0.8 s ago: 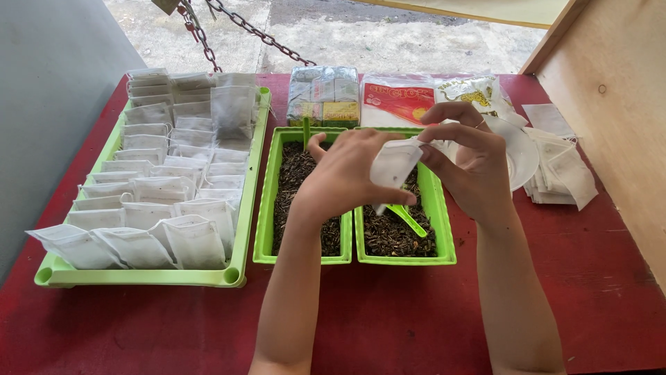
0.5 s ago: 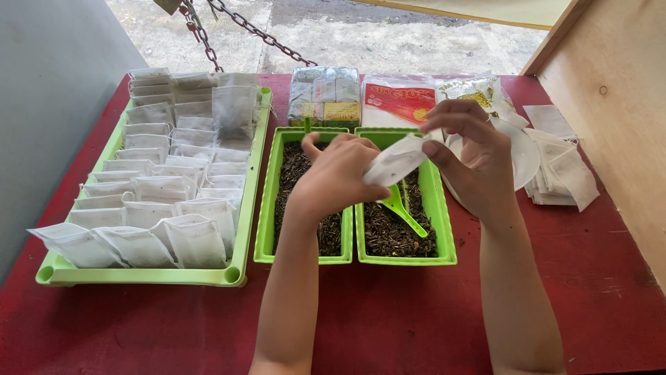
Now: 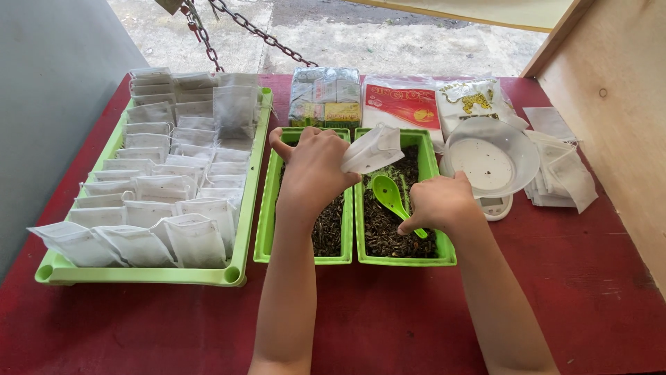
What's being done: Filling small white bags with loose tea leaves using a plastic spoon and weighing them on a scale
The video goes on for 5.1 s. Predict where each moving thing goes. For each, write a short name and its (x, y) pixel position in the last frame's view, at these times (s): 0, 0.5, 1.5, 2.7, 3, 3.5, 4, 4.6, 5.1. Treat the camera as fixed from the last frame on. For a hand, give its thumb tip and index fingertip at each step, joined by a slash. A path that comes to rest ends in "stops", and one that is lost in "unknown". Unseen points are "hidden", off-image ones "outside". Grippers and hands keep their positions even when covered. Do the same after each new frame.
small white tea bag: (373, 149) (374, 146) (378, 147) (373, 161) (354, 161) (376, 165) (377, 153) (356, 145) (369, 148)
green plastic spoon: (398, 205) (397, 205) (397, 172) (418, 173) (433, 154) (432, 137) (423, 122) (404, 199) (411, 218)
left hand: (354, 178)/(346, 160) (358, 172)/(350, 155) (359, 172)/(352, 156) (347, 186)/(344, 169) (315, 184)/(325, 177) (358, 195)/(345, 187) (373, 183)/(349, 187) (353, 175)/(329, 175) (362, 179)/(339, 177)
right hand: (400, 231)/(426, 225) (404, 231)/(426, 224) (413, 159)/(422, 154) (444, 144)/(453, 148) (477, 119)/(477, 128) (482, 108)/(477, 120) (475, 137)/(476, 127) (422, 166)/(426, 173) (442, 194)/(447, 205)

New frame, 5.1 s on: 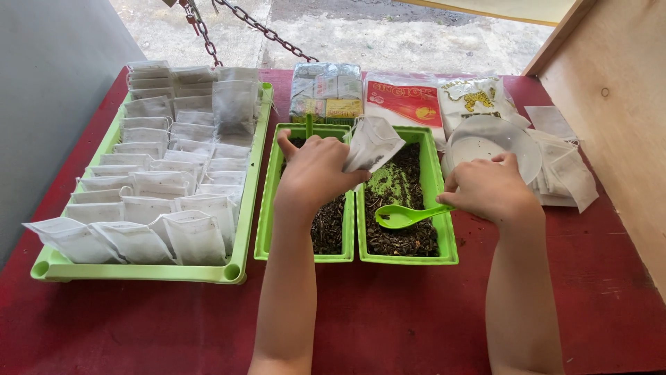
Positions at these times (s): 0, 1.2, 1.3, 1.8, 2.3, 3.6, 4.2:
small white tea bag: (371, 145) (413, 131) (413, 131) (414, 108) (409, 104) (417, 110) (412, 120)
left hand: (364, 176)/(341, 174) (399, 181)/(388, 154) (394, 174)/(389, 161) (383, 153)/(381, 148) (385, 153)/(383, 155) (407, 167)/(397, 152) (400, 156)/(389, 146)
right hand: (445, 192)/(449, 204) (451, 124)/(447, 129) (446, 127)/(442, 130) (421, 146)/(429, 132) (424, 139)/(431, 130) (411, 146)/(408, 143) (406, 165)/(408, 154)

